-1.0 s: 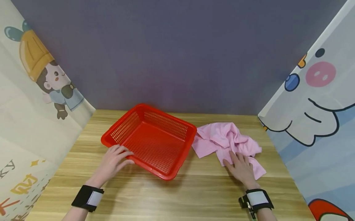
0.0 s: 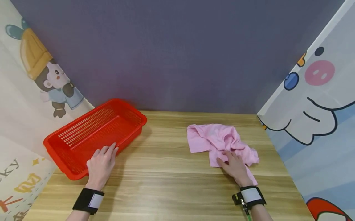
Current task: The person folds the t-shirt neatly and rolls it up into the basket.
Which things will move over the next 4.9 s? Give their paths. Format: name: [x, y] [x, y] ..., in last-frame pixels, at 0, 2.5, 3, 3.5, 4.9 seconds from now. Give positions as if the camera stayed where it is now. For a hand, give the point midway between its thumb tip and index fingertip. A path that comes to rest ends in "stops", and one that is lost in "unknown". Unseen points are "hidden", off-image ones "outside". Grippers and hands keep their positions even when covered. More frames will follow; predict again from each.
red plastic basket: [95, 139] [79, 141] stops
pink t-shirt: [222, 142] [194, 150] [191, 150] [188, 144] [186, 144]
left hand: [116, 148] [132, 119] [161, 144] [170, 153] [164, 145]
right hand: [222, 157] [223, 139] [219, 142] [193, 162] [185, 155]

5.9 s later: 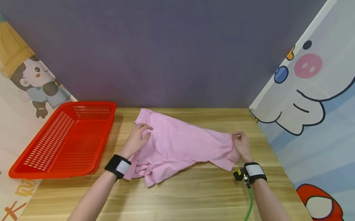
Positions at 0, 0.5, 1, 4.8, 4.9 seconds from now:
pink t-shirt: [179, 145] [177, 145] [177, 138] [182, 141] [182, 145]
left hand: [151, 131] [139, 149] [120, 108] [127, 161] [131, 160]
right hand: [236, 134] [223, 138] [232, 136] [240, 157] [239, 157]

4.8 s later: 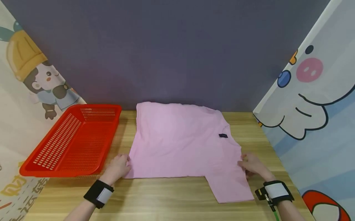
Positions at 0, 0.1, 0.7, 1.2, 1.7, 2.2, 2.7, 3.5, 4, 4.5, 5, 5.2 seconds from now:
pink t-shirt: [184, 144] [184, 147] [183, 150] [182, 154] stops
left hand: [131, 161] [135, 161] [150, 167] [147, 171] [150, 173] [190, 190] [218, 208] [190, 186] [148, 185] [128, 195] [122, 195] [122, 195]
right hand: [243, 160] [242, 160] [224, 160] [228, 173] [233, 174] [240, 184] [240, 183] [244, 187] [250, 189] [249, 192] stops

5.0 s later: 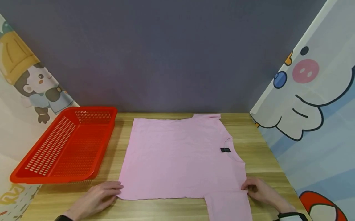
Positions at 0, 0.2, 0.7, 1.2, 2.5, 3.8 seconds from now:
left hand: [118, 200] [118, 200] [117, 196] [116, 194] [122, 167] [125, 168]
right hand: [248, 194] [248, 194] [248, 194] [251, 193] [245, 168] [246, 171]

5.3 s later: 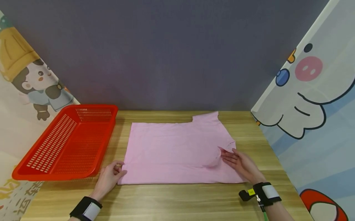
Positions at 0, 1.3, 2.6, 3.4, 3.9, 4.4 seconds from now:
left hand: [124, 169] [122, 172] [130, 168] [130, 166] [132, 167] [132, 172]
right hand: [233, 151] [243, 171] [235, 161] [236, 151] [238, 152] [232, 167]

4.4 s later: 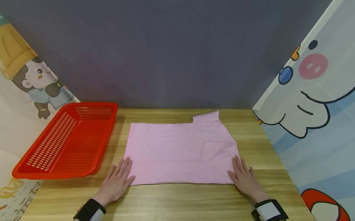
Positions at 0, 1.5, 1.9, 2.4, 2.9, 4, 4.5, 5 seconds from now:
pink t-shirt: [181, 154] [179, 154] [179, 154] [182, 156] [181, 156] [182, 162] stops
left hand: [133, 171] [209, 148] [206, 145] [179, 143] [150, 144] [139, 128] [136, 129] [133, 130]
right hand: [233, 166] [231, 173] [231, 173] [231, 172] [224, 164] [224, 136] [223, 136] [225, 133]

